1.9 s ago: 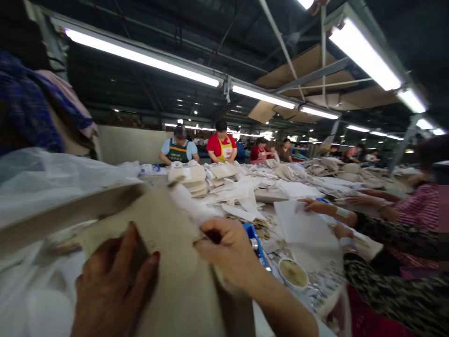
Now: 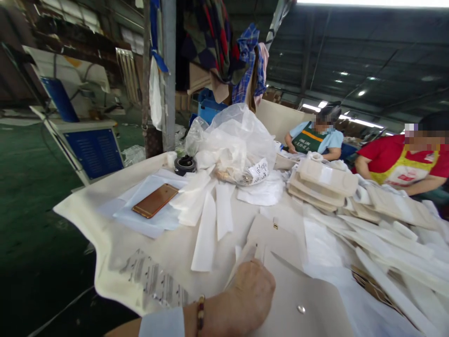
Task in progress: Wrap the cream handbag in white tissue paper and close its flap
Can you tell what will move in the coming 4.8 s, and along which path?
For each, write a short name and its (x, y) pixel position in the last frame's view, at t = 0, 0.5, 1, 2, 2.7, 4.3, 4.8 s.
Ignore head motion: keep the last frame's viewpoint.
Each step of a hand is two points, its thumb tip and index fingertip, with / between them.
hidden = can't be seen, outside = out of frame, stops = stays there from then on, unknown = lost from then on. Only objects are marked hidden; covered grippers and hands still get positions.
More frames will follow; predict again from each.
cream handbag: (298, 295) (287, 289) outside (279, 305) (281, 304) (278, 305) (278, 301)
white tissue paper sheet: (358, 307) (358, 307) (358, 307) (358, 307) outside (275, 272) (282, 282)
left hand: (263, 292)/(266, 291) (257, 263)/(258, 273) (265, 267)/(261, 272) (260, 258)/(251, 264) (264, 260)/(252, 266) (265, 268)/(252, 270) (264, 266)/(259, 266)

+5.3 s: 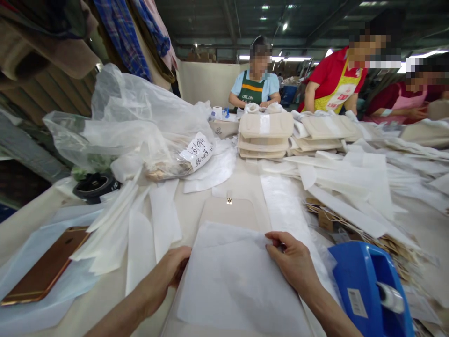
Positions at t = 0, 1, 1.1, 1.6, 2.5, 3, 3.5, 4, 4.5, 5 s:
cream handbag: (235, 281) (234, 269) stops
white tissue paper sheet: (237, 279) (237, 273) (237, 273) (233, 276) (238, 288) (235, 289) (231, 279) (235, 276) (246, 274) (243, 280)
left hand: (200, 248)/(196, 270) (216, 245)/(216, 231) (216, 244)/(214, 232) (212, 237)/(207, 221) (232, 255)/(236, 241) (225, 262)/(225, 240) (220, 262)/(219, 240) (226, 254)/(223, 239) (229, 256)/(225, 243) (228, 260)/(230, 238)
right hand: (272, 245)/(265, 238) (248, 241)/(244, 243) (245, 245)/(244, 238) (238, 255)/(239, 240) (238, 257)/(238, 241) (241, 258)/(241, 242) (259, 230)/(254, 238) (263, 240)/(261, 239) (274, 245)/(274, 244) (268, 243)/(264, 238)

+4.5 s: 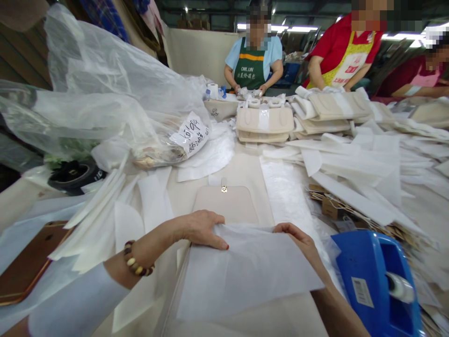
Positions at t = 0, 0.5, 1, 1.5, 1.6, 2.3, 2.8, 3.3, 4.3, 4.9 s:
cream handbag: (235, 276) (235, 276) (235, 276) (236, 258) (236, 256) (224, 280) (218, 292) (204, 296) (178, 293) (190, 291)
white tissue paper sheet: (246, 267) (242, 273) (243, 278) (248, 268) (248, 268) (237, 268) (231, 267) (223, 288) (220, 300) (190, 322)
left hand: (227, 251)/(223, 236) (227, 256)/(228, 230) (225, 267)/(237, 234) (223, 267)/(236, 237) (222, 268)/(233, 238) (219, 267)/(220, 227) (212, 268)/(206, 255) (190, 270)/(192, 254) (195, 270)/(198, 249) (187, 273)/(191, 249)
right hand: (277, 237)/(276, 236) (271, 235)/(265, 229) (268, 221)/(264, 213) (235, 189)/(237, 186) (239, 185)/(243, 186) (252, 198)/(258, 208) (248, 200)/(252, 205) (257, 237)/(255, 240) (238, 249)/(206, 254) (227, 297)/(211, 284)

